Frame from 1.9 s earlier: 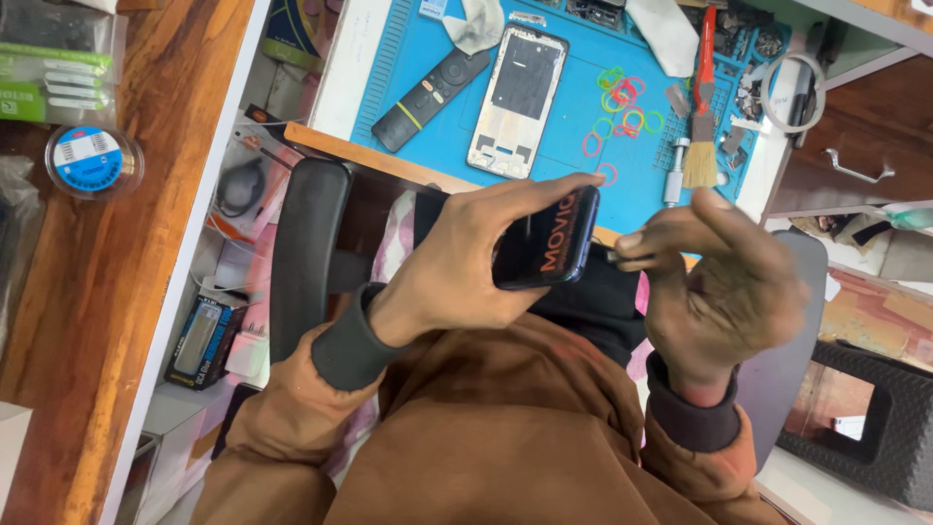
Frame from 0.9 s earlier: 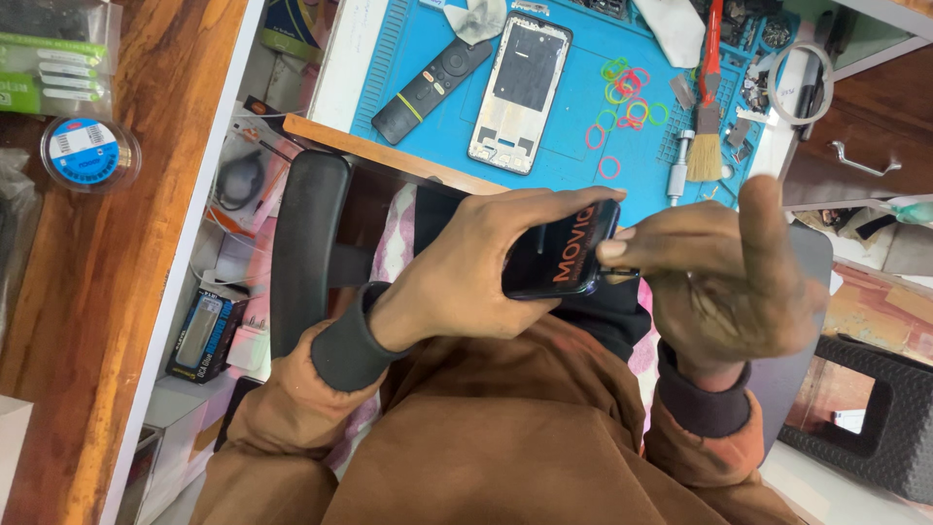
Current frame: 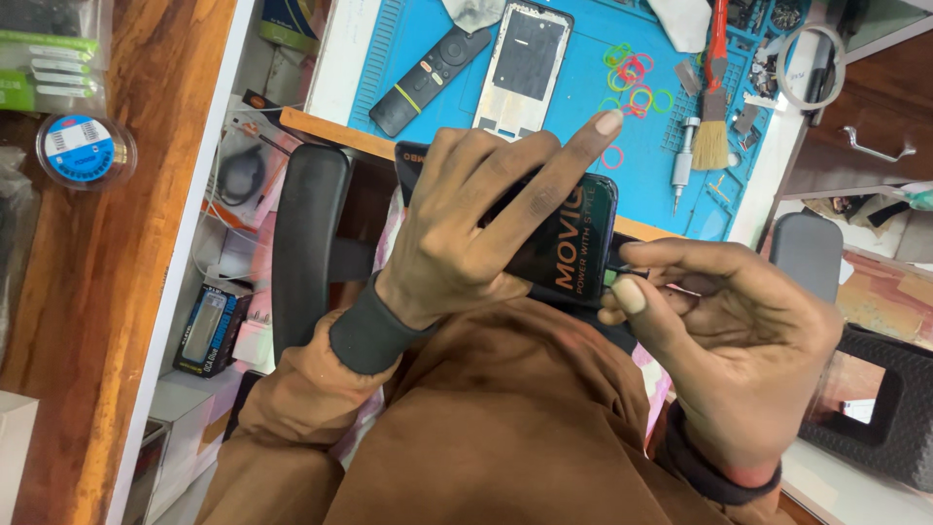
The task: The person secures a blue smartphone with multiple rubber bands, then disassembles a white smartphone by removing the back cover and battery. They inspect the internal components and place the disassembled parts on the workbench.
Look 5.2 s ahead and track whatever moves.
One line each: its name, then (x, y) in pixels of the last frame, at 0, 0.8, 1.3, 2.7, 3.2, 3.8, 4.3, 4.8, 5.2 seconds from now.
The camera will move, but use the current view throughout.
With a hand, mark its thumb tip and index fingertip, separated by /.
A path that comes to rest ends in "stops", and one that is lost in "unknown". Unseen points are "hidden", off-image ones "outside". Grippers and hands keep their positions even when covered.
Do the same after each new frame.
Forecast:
blue smartphone: (507, 225) (495, 210) (497, 212) (543, 262) (542, 262) (563, 265) (558, 276) (540, 258) (538, 256)
small SIM card tray: (620, 274) (617, 253) (608, 254) (607, 272) (608, 271) (610, 271) (613, 287) (617, 270) (624, 270)
left hand: (598, 249)/(600, 125) (553, 235)/(577, 115) (558, 239)/(578, 113) (553, 296)/(610, 217) (548, 296)/(606, 218) (567, 278)/(620, 205) (559, 280)/(606, 238) (556, 272)/(596, 210) (564, 274)/(594, 210)
right hand: (632, 282)/(649, 243) (630, 257)/(657, 214) (623, 258)/(634, 231) (668, 228)/(696, 179) (628, 234)/(662, 201) (657, 220)/(660, 185) (665, 250)/(626, 217) (676, 223)/(637, 176) (634, 265)/(651, 207)

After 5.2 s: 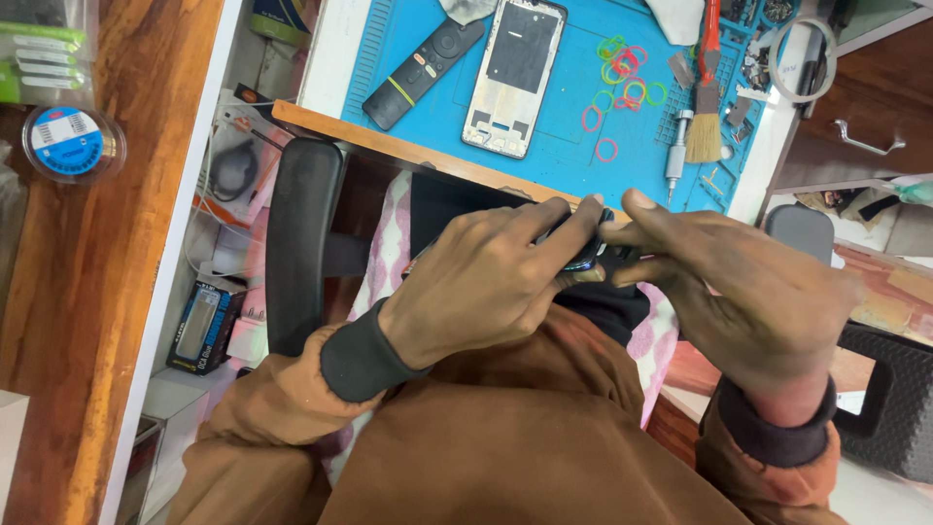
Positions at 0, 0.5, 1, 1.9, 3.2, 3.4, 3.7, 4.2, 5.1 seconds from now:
blue smartphone: (532, 248) (522, 248) (511, 249) (500, 214) (500, 160) (496, 158) (497, 156) (502, 158) (510, 165)
small SIM card tray: (618, 258) (619, 268) (618, 271) (616, 275) (594, 268) (589, 265) stops
left hand: (559, 266)/(588, 200) (561, 256)/(594, 201) (558, 254)/(589, 203) (582, 233)/(621, 178) (570, 207)/(615, 178) (566, 213)/(612, 179) (568, 207)/(612, 176) (571, 213)/(612, 177) (579, 210)/(632, 171)
right hand: (628, 254)/(644, 194) (631, 249)/(643, 241) (651, 249)/(630, 235) (646, 275)/(626, 275) (621, 270)/(607, 261) (619, 263)/(605, 259) (618, 264)/(603, 253) (620, 262)/(612, 246) (608, 255)/(608, 225)

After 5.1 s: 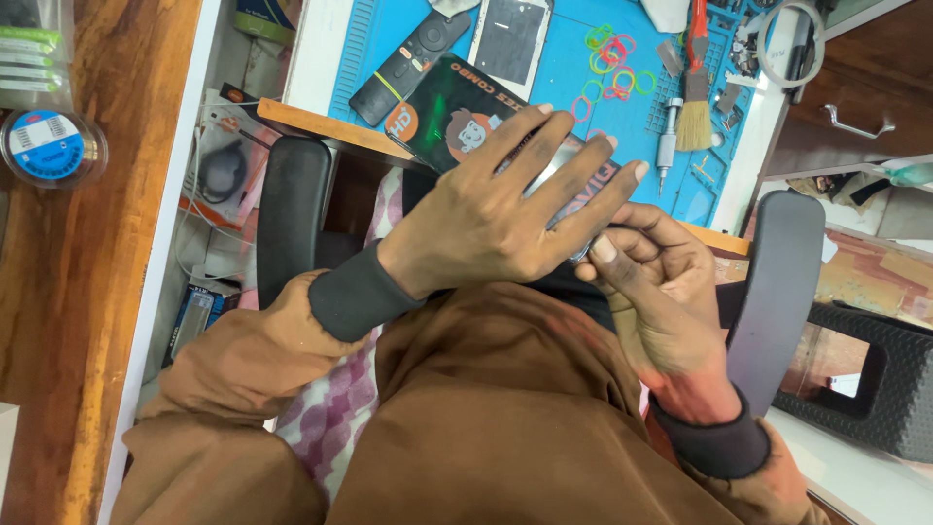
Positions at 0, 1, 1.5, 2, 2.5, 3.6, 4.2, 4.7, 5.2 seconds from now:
blue smartphone: (504, 157) (462, 106) (478, 181) (522, 197) (536, 215) (643, 289) (546, 139) (539, 165) (489, 129)
pink rubber band: (598, 140) (598, 140) (598, 140) (610, 131) (627, 186) (711, 275) (589, 157) (590, 158) (537, 120)
left hand: (575, 202)/(628, 161) (500, 137)/(513, 60) (467, 103)/(500, 42) (555, 146)/(592, 123) (580, 184)/(618, 182) (659, 323)/(709, 279) (586, 93)/(626, 44) (557, 68)/(600, 45) (496, 29)/(537, 47)
right hand: (604, 247)/(604, 216) (622, 147)/(628, 122) (540, 198)/(523, 217) (604, 135)/(613, 128) (641, 178)/(632, 181) (621, 338)/(625, 184) (552, 302)/(543, 249) (596, 250)/(562, 206) (709, 168)/(699, 129)

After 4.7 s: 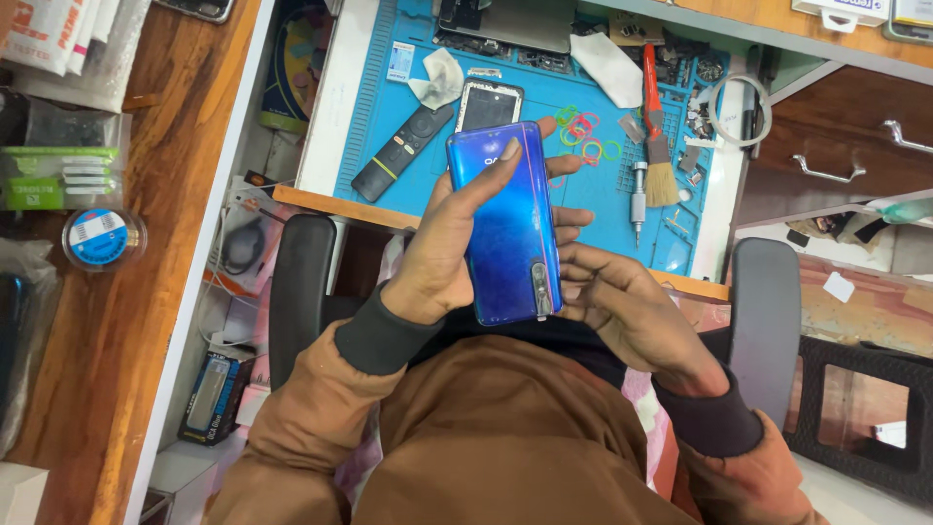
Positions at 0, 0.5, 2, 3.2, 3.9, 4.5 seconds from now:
blue smartphone: (504, 225) (461, 198) (516, 244) (549, 274) (492, 213) (465, 216)
pink rubber band: (536, 219) (493, 191) (543, 244) (584, 273) (531, 216) (494, 208)
pink rubber band: (546, 175) (546, 175) (585, 196) (605, 217) hidden hidden
left hand: (504, 148)/(547, 123) (454, 122)/(497, 127) (551, 217)/(563, 183) (589, 252)/(600, 218) (524, 171)/(519, 152) (484, 176)/(494, 150)
right hand: (575, 293)/(541, 255) (661, 213)/(648, 180) (595, 188)/(591, 194) (608, 199)/(594, 209) (466, 96)/(441, 21) (527, 150)/(537, 107)

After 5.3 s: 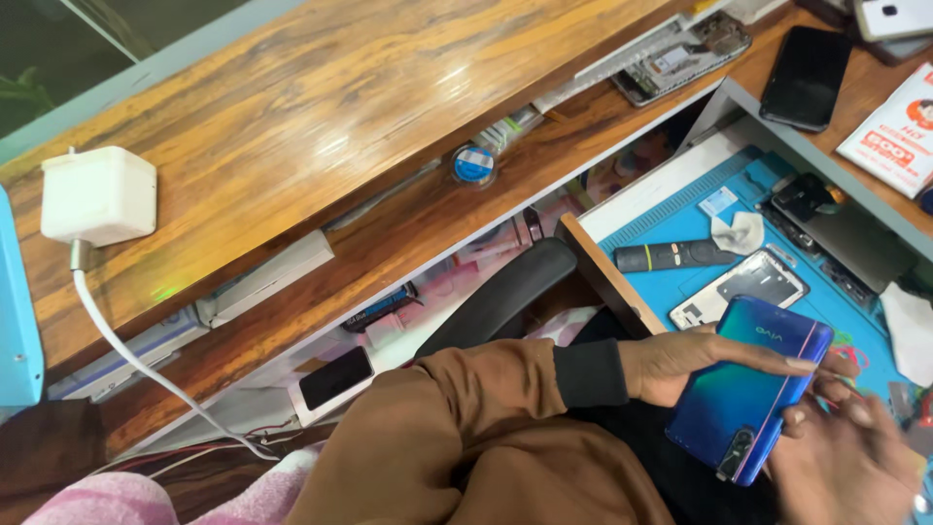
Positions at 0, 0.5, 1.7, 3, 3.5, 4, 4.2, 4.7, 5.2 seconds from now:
blue smartphone: (748, 388) (773, 399) outside (858, 448) (811, 389) (758, 372) (729, 367) (738, 406) (724, 404)
pink rubber band: (780, 397) (814, 399) (869, 504) (808, 419) (773, 371) (734, 348) (708, 348) (716, 384) (710, 381)
pink rubber band: hidden hidden outside (859, 460) (838, 409) (775, 392) (749, 386) (759, 426) (742, 420)
left hand: (787, 365)/(824, 369) (799, 349)/(835, 362) outside (932, 432)/outside (884, 358)/(875, 357) (833, 360)/(797, 334) (771, 355)/(783, 314) (775, 418)/(763, 308) (766, 427)/(761, 317)
right hand: (868, 396)/(854, 397) (896, 420)/(881, 396) outside/(909, 488) outside/(731, 492) (835, 504)/(855, 469) (676, 443)/(703, 417) (674, 453)/(693, 424) (862, 426)/(877, 414) (863, 422)/(885, 416)

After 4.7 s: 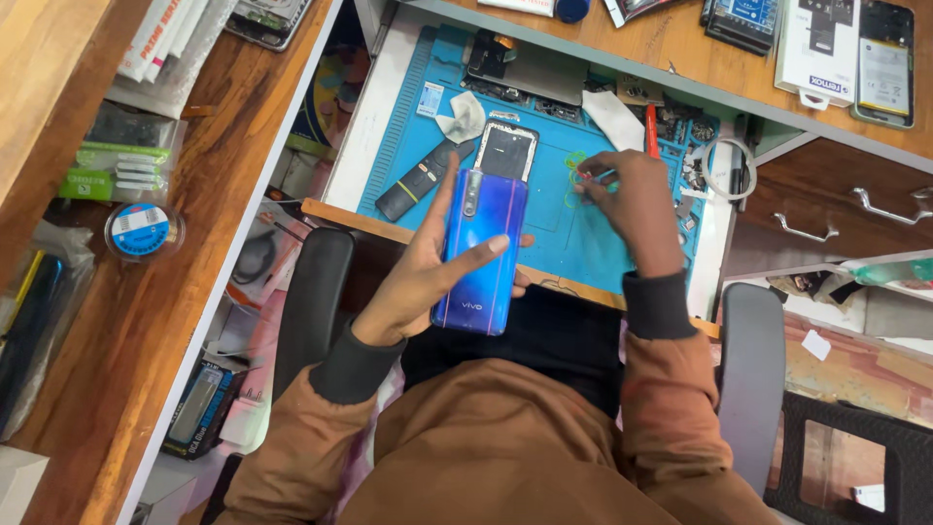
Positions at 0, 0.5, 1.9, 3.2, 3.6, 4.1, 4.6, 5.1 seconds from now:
blue smartphone: (481, 252) (476, 256) (494, 262) (585, 304) (593, 328) (588, 309) (571, 278) (552, 258)
pink rubber band: (455, 248) (454, 247) (477, 245) (561, 291) (562, 334) (554, 301) (539, 262) (522, 255)
pink rubber band: (503, 255) (495, 258) (513, 268) (607, 308) (637, 328) (614, 311) (599, 282) (581, 259)
green rubber band: hidden hidden hidden (666, 282) (620, 317) (606, 308) (572, 279) (550, 259)
left hand: (500, 246)/(450, 153) (508, 253)/(455, 161) (527, 253)/(537, 238) (590, 307)/(598, 243) (598, 352)/(616, 299) (596, 316)/(613, 239) (582, 263)/(584, 194) (551, 218)/(574, 164)
right hand: (583, 185)/(585, 169) (580, 183)/(587, 168) (581, 226)/(577, 206) (620, 338)/(663, 213) (593, 368)/(570, 280) (574, 381)/(565, 315) (546, 371)/(533, 322) (549, 363)/(532, 323)

